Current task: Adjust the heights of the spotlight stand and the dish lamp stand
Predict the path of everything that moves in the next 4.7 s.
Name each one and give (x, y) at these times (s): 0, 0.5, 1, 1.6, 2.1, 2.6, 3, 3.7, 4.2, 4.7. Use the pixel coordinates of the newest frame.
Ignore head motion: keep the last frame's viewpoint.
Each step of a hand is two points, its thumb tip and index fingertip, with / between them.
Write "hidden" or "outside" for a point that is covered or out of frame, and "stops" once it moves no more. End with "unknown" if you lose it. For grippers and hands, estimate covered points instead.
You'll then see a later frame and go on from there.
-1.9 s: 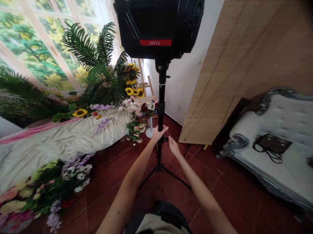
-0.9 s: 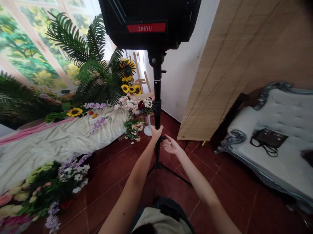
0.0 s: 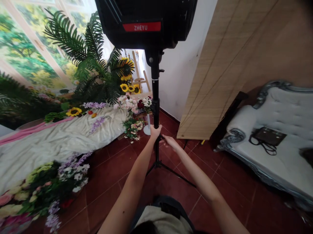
black ZHEYU spotlight on tripod stand: (156, 103) (156, 103) (156, 102) (156, 93) (157, 111) (157, 115) stops
left hand: (161, 126)/(159, 129) (161, 126)/(159, 127) (161, 126)/(158, 127) (163, 130)/(160, 131) (161, 134)/(159, 132) (160, 132)/(157, 131) stops
right hand: (162, 134)/(162, 140) (161, 145)/(163, 140) (149, 116)/(152, 113) (148, 107)/(152, 98) (150, 126)/(154, 121) (151, 130)/(154, 124) (160, 134)/(160, 131) (165, 136)/(161, 141) (164, 134)/(164, 142) (162, 137)/(163, 139)

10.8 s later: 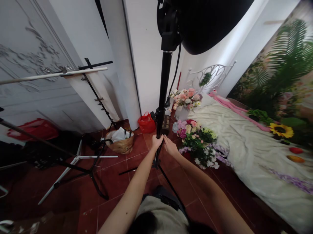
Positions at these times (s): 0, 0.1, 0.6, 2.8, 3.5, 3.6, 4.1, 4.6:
black dish lamp on tripod stand: (163, 98) (163, 97) (163, 97) (161, 118) stops
right hand: (167, 145)/(164, 138) (169, 151)/(165, 141) (156, 124)/(166, 111) (156, 141)/(160, 133) (165, 136)/(162, 136) (165, 136)/(162, 136) (164, 136)/(164, 134) (166, 138)/(166, 138)

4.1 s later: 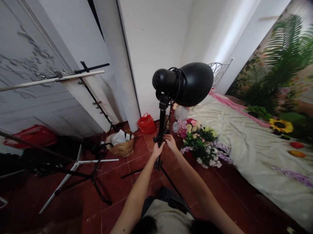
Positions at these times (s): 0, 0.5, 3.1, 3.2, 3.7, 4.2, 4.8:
left hand: (165, 143)/(163, 140) (164, 143)/(163, 141) outside outside unknown

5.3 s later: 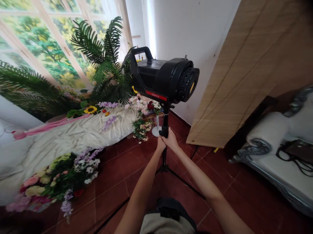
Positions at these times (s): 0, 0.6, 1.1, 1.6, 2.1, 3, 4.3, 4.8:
black ZHEYU spotlight on tripod stand: (166, 117) (170, 100) (170, 98) (170, 100) (169, 100) (168, 101) (166, 101) (176, 103)
left hand: (169, 135)/(168, 134) (170, 135)/(169, 137) (170, 134)/(168, 137) (170, 134)/(169, 137) (171, 134)/(169, 138) (172, 134)/(169, 138) (173, 135)/(171, 135) (130, 221)/(132, 224)
right hand: (163, 135)/(164, 128) (160, 119)/(163, 111) (159, 118)/(163, 109) (172, 142)/(171, 137) (173, 147)/(172, 141) (173, 143)/(173, 146) (175, 141)/(175, 148) unknown

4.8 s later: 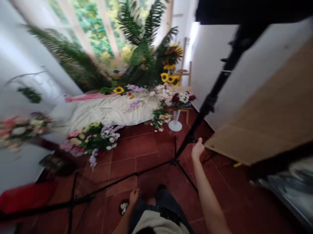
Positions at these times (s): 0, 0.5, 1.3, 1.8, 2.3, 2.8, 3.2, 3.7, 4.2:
left hand: (140, 188)/(141, 191) outside/(75, 233) unknown

